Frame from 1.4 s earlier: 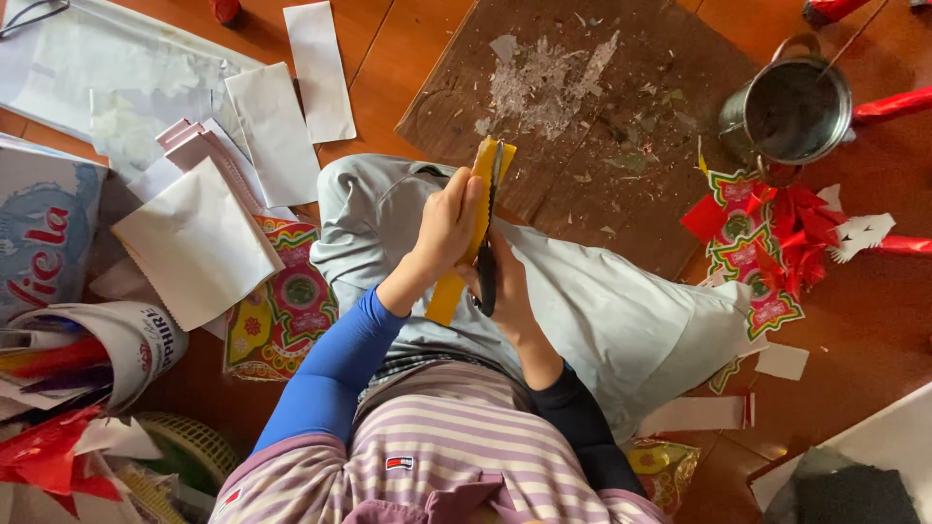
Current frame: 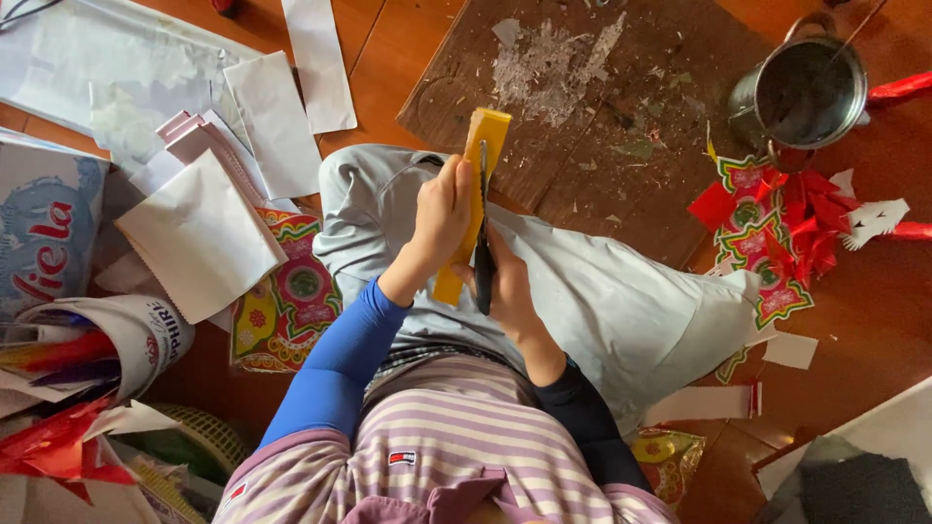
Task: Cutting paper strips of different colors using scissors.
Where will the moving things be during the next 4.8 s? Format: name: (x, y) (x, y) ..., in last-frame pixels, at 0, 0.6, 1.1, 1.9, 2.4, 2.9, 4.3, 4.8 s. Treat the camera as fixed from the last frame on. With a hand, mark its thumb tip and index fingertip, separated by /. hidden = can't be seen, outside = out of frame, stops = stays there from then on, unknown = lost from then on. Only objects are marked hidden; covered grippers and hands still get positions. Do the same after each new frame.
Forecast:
yellow paper strip: (473, 201) (470, 163) (463, 169) (473, 145) (478, 137) (477, 147) (485, 150) (484, 150)
left hand: (465, 165)/(465, 180) (457, 151)/(455, 172) (448, 156)/(451, 172) (458, 165)/(463, 181) stops
right hand: (453, 265)/(477, 218) (444, 283)/(471, 216) (449, 269)/(470, 229) (450, 267)/(473, 215) (449, 281)/(471, 220) (450, 265)/(471, 218) stops

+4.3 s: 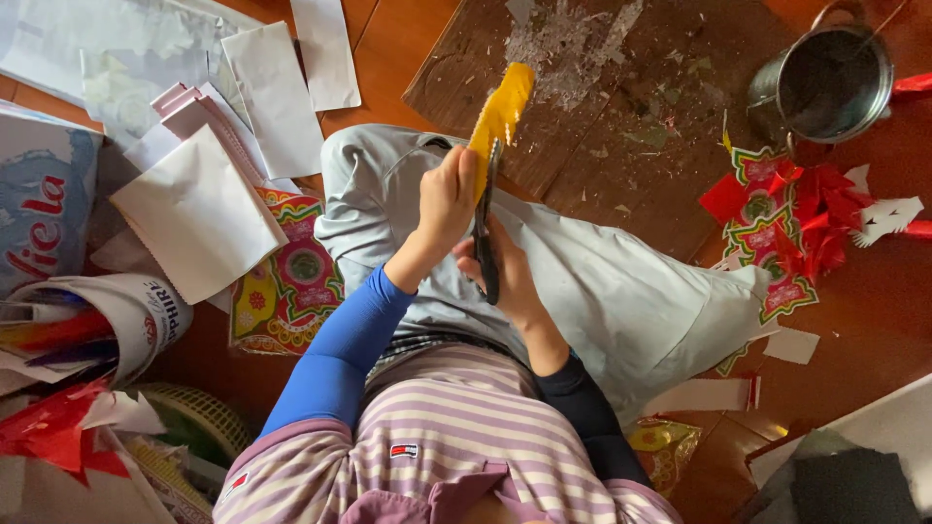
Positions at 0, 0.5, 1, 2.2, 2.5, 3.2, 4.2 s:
yellow paper strip: (492, 134) (491, 135) (495, 131) (476, 152) (394, 65) (264, 98) (264, 98)
black-handled scissors: (485, 230) (482, 235) (489, 226) (491, 235) (492, 243) (633, 201) (703, 198)
white paper sheet: (325, 47) (325, 47) (325, 47) (325, 47) (325, 47) (325, 47) (555, 55)
left hand: (470, 152)/(470, 169) (471, 151)/(471, 169) (473, 156)/(470, 172) (474, 119)/(488, 125) (391, 95)/(382, 66) (317, 101)/(285, 78) (511, 160)/(511, 124)
right hand: (456, 263)/(478, 210) (454, 257)/(485, 206) (461, 252)/(483, 207) (474, 261)/(497, 220) (485, 277)/(494, 219) (607, 227)/(641, 199) (547, 165)/(535, 158)

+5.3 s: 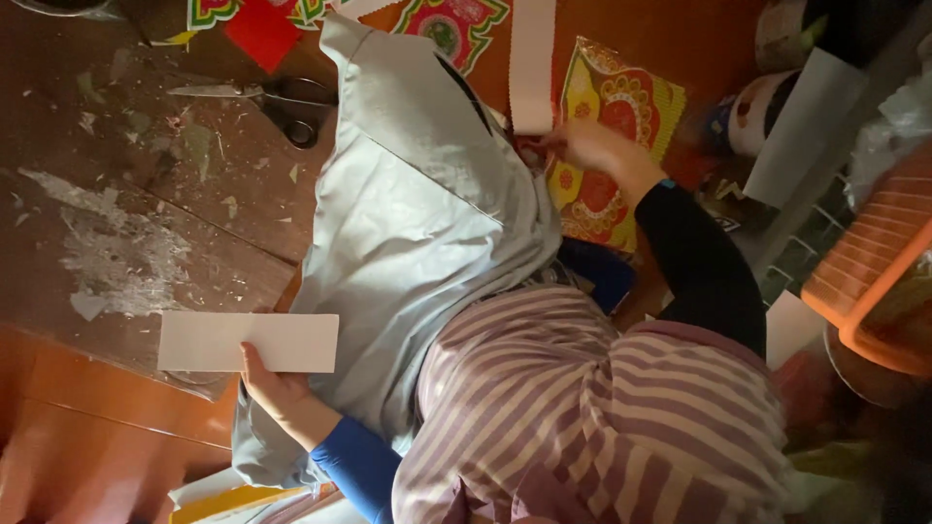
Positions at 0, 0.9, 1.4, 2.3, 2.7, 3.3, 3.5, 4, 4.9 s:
white paper sheet: (249, 342) (269, 339) (268, 313) (175, 434) (172, 432) (163, 385) (184, 357) (212, 295) (229, 270)
red-handled scissors: (536, 146) (567, 149) (598, 142) (344, 358) (336, 363) (329, 320) (335, 307) (313, 276) (278, 241)
left hand: (242, 346)/(245, 328) (270, 339)/(268, 323) (285, 320)/(252, 310) (202, 398)/(145, 420) (201, 395)/(140, 419) (222, 348)/(154, 369) (234, 330)/(173, 344) (241, 280)/(202, 281) (260, 260)/(201, 277)
right hand: (565, 149)/(551, 139) (564, 149)/(584, 131) (598, 148)/(595, 150) (356, 394)/(342, 364) (348, 400)/(334, 369) (337, 349)/(339, 337) (332, 333)/(344, 325) (299, 299)/(318, 290) (266, 263)/(293, 256)

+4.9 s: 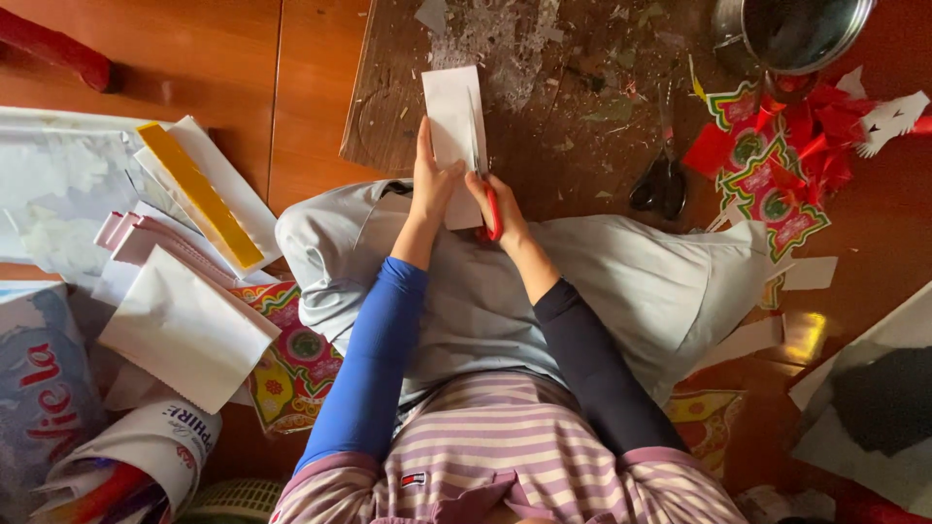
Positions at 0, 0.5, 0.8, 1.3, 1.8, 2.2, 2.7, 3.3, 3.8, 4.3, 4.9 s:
white paper sheet: (456, 146) (457, 151) (456, 157) (450, 153) (405, 124) (426, 132) (429, 136) (433, 134) (449, 132) (448, 147) (443, 147)
red-handled scissors: (485, 175) (483, 165) (481, 165) (478, 167) (501, 204) (489, 238) (480, 242) (480, 246) (482, 236) (477, 203) (473, 203)
left hand: (460, 163)/(425, 114) (466, 166)/(434, 119) (465, 169)/(434, 129) (452, 171)/(433, 133) (431, 168)/(402, 125) (440, 171)/(409, 125) (441, 173)/(412, 128) (444, 175)/(419, 129) (460, 188)/(436, 136) stops
right hand: (469, 174)/(472, 191) (466, 162)/(479, 183) (461, 159)/(480, 179) (460, 178)/(471, 182) (487, 223)/(491, 218) (496, 238)/(483, 244) (464, 260)/(472, 249) (464, 257)/(472, 257) (466, 239)/(471, 246) (461, 203)/(465, 220) (458, 198)/(464, 215)

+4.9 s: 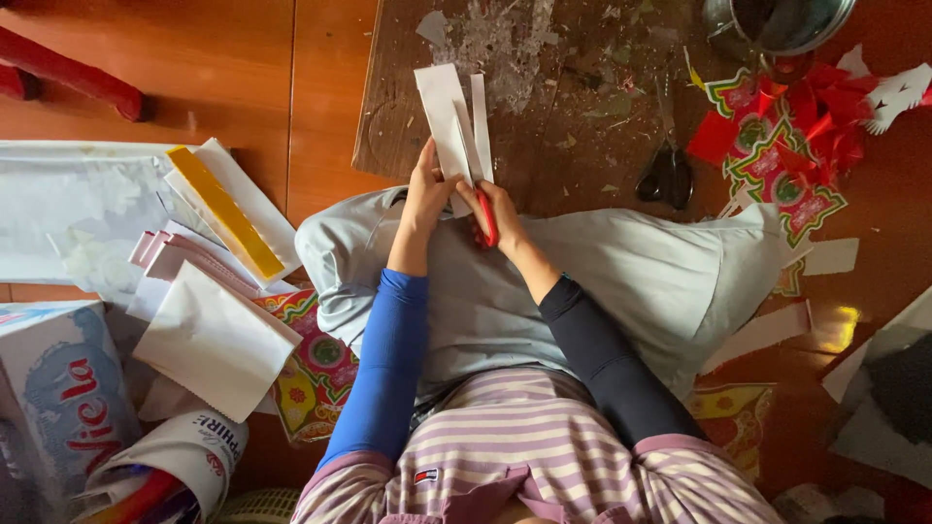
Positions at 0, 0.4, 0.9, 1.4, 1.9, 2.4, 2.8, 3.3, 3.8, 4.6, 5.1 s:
white paper sheet: (446, 135) (454, 140) (457, 146) (455, 145) (423, 124) (419, 130) (429, 135) (431, 138) (433, 140) (436, 147) (458, 161)
red-handled scissors: (478, 186) (477, 164) (477, 154) (475, 155) (488, 167) (507, 234) (502, 231) (489, 237) (492, 238) (490, 238) (486, 226)
left hand: (462, 176)/(442, 132) (470, 180)/(454, 138) (472, 189)/(460, 146) (471, 188)/(458, 147) (450, 167)/(442, 144) (435, 156)/(427, 131) (446, 163)/(438, 134) (444, 164)/(435, 134) (442, 159)/(434, 132) (431, 150)/(420, 121) (456, 170)/(443, 137)
right hand: (462, 182)/(470, 200) (460, 162)/(469, 181) (460, 149)/(473, 168) (457, 150)/(471, 169) (471, 195)/(476, 180) (515, 235)/(504, 242) (502, 234)/(495, 238) (472, 250)/(484, 245) (473, 252)/(486, 251) (472, 247)/(482, 246) (467, 230)/(479, 237)

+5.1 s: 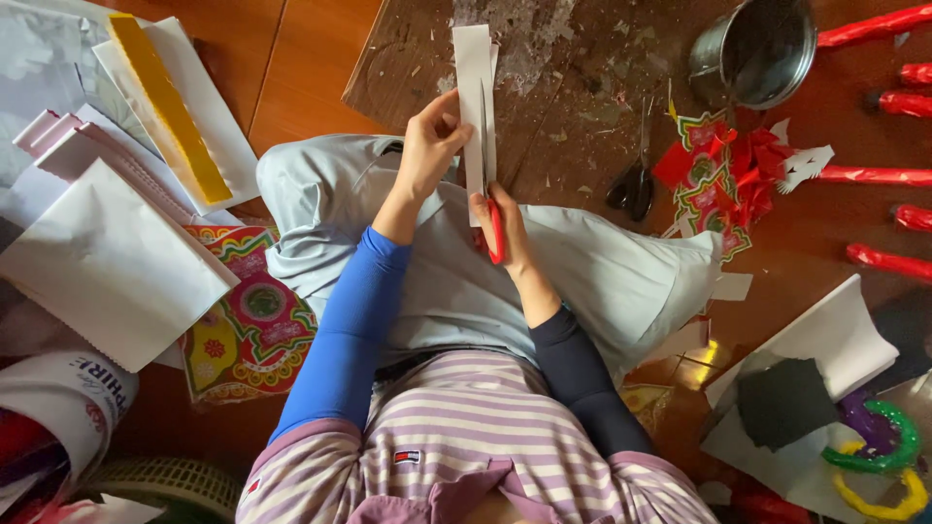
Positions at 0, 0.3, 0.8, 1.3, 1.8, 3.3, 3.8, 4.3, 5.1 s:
white paper sheet: (473, 119) (472, 123) (471, 141) (470, 142) (460, 129) outside outside (19, 445) (19, 445)
red-handled scissors: (489, 195) (490, 197) (488, 181) (485, 161) (477, 145) (516, 178) (511, 184) (505, 186) (508, 175)
narrow white paper strip: hidden hidden hidden hidden (462, 93) (462, 93) (462, 93) (462, 93) (429, 109)
left hand: (470, 128)/(464, 89) (468, 121)/(460, 83) (469, 131)/(457, 87) (470, 130)/(461, 89) (457, 119)/(453, 92) outside outside (101, 279)/(110, 282) (437, 21)/(416, 6)
right hand: (473, 194)/(475, 204) (472, 196)/(472, 201) (471, 180)/(472, 183) (469, 156)/(473, 170) (458, 139)/(464, 157) (506, 167)/(499, 171) (502, 173)/(496, 176) (495, 175)/(487, 180) (490, 174)/(493, 181)

